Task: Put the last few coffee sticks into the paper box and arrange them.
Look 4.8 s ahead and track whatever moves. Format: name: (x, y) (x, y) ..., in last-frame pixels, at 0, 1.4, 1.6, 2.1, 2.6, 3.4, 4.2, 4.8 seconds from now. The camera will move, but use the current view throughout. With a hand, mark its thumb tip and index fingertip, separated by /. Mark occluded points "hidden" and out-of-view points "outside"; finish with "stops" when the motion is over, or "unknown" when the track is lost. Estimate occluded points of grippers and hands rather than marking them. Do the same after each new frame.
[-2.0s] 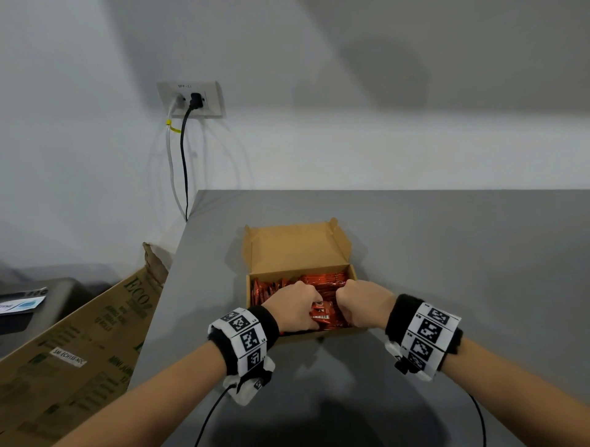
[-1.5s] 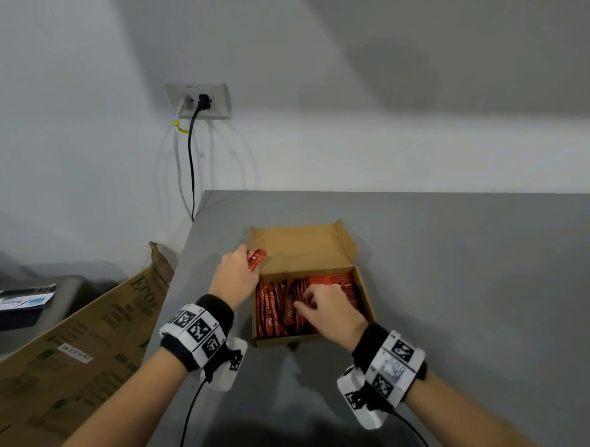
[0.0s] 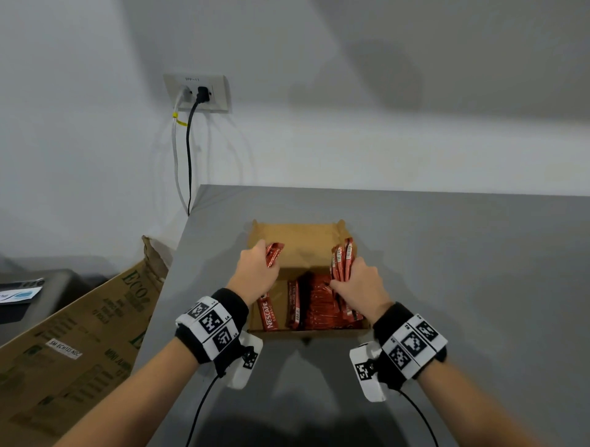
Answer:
handful of red coffee sticks: (269, 257) (293, 283) (283, 273) (285, 295) (274, 294) (272, 265) (279, 281) (250, 241)
bunch of red coffee sticks: (343, 265) (326, 284) (326, 287) (331, 293) (310, 306) stops
red Nescafe coffee stick: hidden hidden hidden (330, 260) (329, 253) (335, 244) (320, 250) (270, 270)
left hand: (276, 258)/(273, 258) (295, 295)/(287, 281) (284, 281)/(279, 281) (277, 293)/(288, 295) (272, 299)/(288, 293) (275, 268)/(278, 268) (291, 285)/(284, 280) (263, 250)/(254, 241)
right hand: (329, 280)/(347, 270) (331, 283)/(335, 275) (331, 273)/(334, 270) (346, 263)/(346, 277) (342, 262)/(339, 268) (346, 259)/(345, 256) (328, 257)/(322, 243) (285, 266)/(283, 266)

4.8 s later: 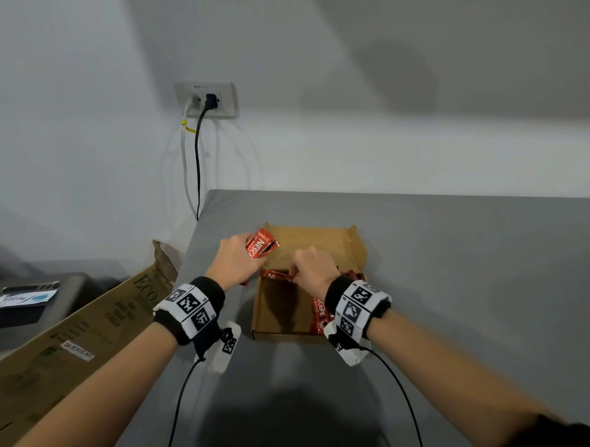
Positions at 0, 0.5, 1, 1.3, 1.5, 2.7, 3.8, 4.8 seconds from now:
handful of red coffee sticks: (257, 247) (264, 261) (267, 267) (269, 266) (270, 268) (264, 260) (269, 260) (262, 262)
red Nescafe coffee stick: (277, 276) (282, 278) (284, 281) (282, 289) (282, 289) (283, 283) (285, 273) (282, 281)
left hand: (271, 255)/(262, 246) (275, 275)/(268, 254) (271, 275)/(268, 262) (270, 274)/(267, 260) (272, 273)/(269, 261) (272, 270)/(265, 265) (272, 266)/(267, 258) (270, 271)/(259, 258)
right hand: (292, 271)/(291, 272) (291, 264)/(291, 265) (300, 268)/(297, 264) (299, 265)/(298, 263) (294, 276)/(295, 271) (296, 268)/(290, 264) (302, 264)/(302, 262) (300, 279)/(310, 278)

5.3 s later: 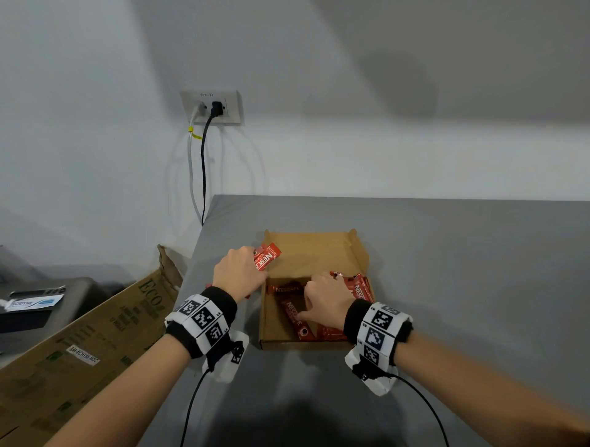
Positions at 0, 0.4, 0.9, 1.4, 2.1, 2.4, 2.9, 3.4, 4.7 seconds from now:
handful of red coffee sticks: (263, 259) (266, 255) (274, 246) (266, 268) (275, 276) (275, 273) (273, 269) (270, 259) (270, 270)
red Nescafe coffee stick: (296, 318) (285, 293) (304, 272) (286, 284) (288, 290) (289, 290) (289, 289) (295, 290) hidden
red Nescafe coffee stick: hidden hidden hidden hidden hidden hidden hidden (289, 255) (287, 288)
left hand: (267, 267)/(258, 260) (272, 262)/(264, 258) (295, 255)/(285, 248) (280, 281)/(270, 267) (278, 283)/(274, 275) (276, 279)/(273, 267) (277, 277)/(270, 264) (296, 266)/(290, 255) (279, 279)/(277, 267)
right hand: (296, 312)/(311, 304) (284, 298)/(288, 293) (299, 274)/(300, 277) (299, 285)/(297, 282) (297, 277)/(294, 271) (299, 274)/(297, 270) (303, 277)/(304, 273) (289, 256)/(289, 241) (299, 283)/(300, 280)

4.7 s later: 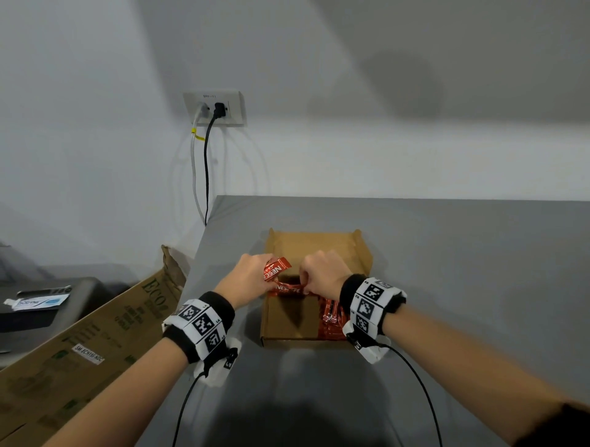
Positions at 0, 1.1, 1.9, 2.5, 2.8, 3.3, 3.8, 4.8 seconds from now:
handful of red coffee sticks: (272, 270) (280, 278) (280, 281) (276, 261) (269, 260) (266, 271) (273, 264) (280, 281)
red Nescafe coffee stick: hidden hidden hidden (287, 262) (292, 256) (299, 260) (302, 263) (294, 292)
left hand: (281, 280)/(279, 267) (283, 291)/(277, 270) (279, 287)/(278, 267) (298, 271)/(287, 256) (295, 271)/(285, 261) (292, 269)/(295, 272) (286, 267)/(284, 257) (282, 290)/(279, 280)
right hand: (301, 284)/(302, 281) (302, 288)/(303, 273) (305, 284)/(304, 275) (288, 261)/(285, 255) (299, 249)/(303, 251) (312, 246)/(313, 245) (315, 262)/(310, 253) (308, 278)/(309, 279)

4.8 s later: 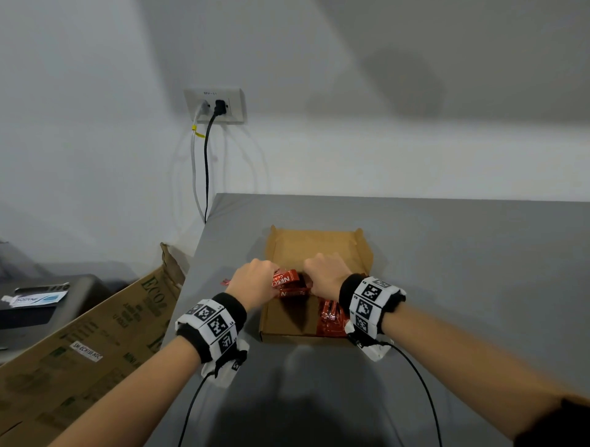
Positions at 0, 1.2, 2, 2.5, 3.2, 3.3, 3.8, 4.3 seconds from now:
handful of red coffee sticks: (279, 279) (270, 262) (252, 259) (271, 261) (258, 259) (263, 261) (278, 274) (280, 279)
red Nescafe coffee stick: hidden (290, 252) (294, 259) (297, 258) (282, 292) (284, 293) (289, 292) (293, 292)
left hand: (282, 288)/(279, 278) (284, 270)/(278, 257) (278, 249)/(275, 255) (294, 273)/(287, 264) (271, 262)/(270, 265) (272, 267)/(268, 272) (282, 289)/(280, 277) (281, 289)/(279, 274)
right hand: (307, 276)/(308, 277) (301, 247)/(297, 233) (321, 251)/(305, 251) (296, 246)/(294, 224) (294, 294)/(291, 287) (295, 294)/(294, 289) (295, 284)/(293, 279) (308, 279)/(307, 279)

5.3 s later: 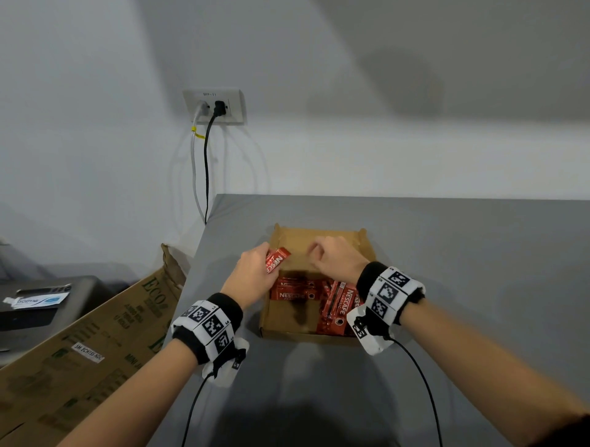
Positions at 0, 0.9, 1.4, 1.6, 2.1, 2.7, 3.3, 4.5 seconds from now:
handful of red coffee sticks: (274, 262) (278, 256) (256, 255) (258, 255) (253, 250) (268, 247) (261, 258) (281, 292)
red Nescafe coffee stick: hidden (306, 240) (309, 254) (304, 272) (293, 315) (283, 312) (311, 260) (300, 293)
red Nescafe coffee stick: hidden (298, 236) (284, 236) (293, 247) (280, 258) (287, 267) (293, 276) (289, 296)
left hand: (281, 266)/(275, 257) (300, 260)/(296, 258) (273, 243)/(278, 250) (276, 239)/(282, 250) (268, 237)/(275, 254) (277, 248)/(283, 249) (285, 267)/(279, 266) (292, 312)/(282, 297)
right hand: (310, 257)/(306, 254) (301, 241)/(306, 236) (309, 258)/(314, 257) (314, 263)/(314, 268) (334, 247)/(346, 256) (291, 315)/(295, 298) (299, 278)/(300, 274) (307, 291)/(304, 295)

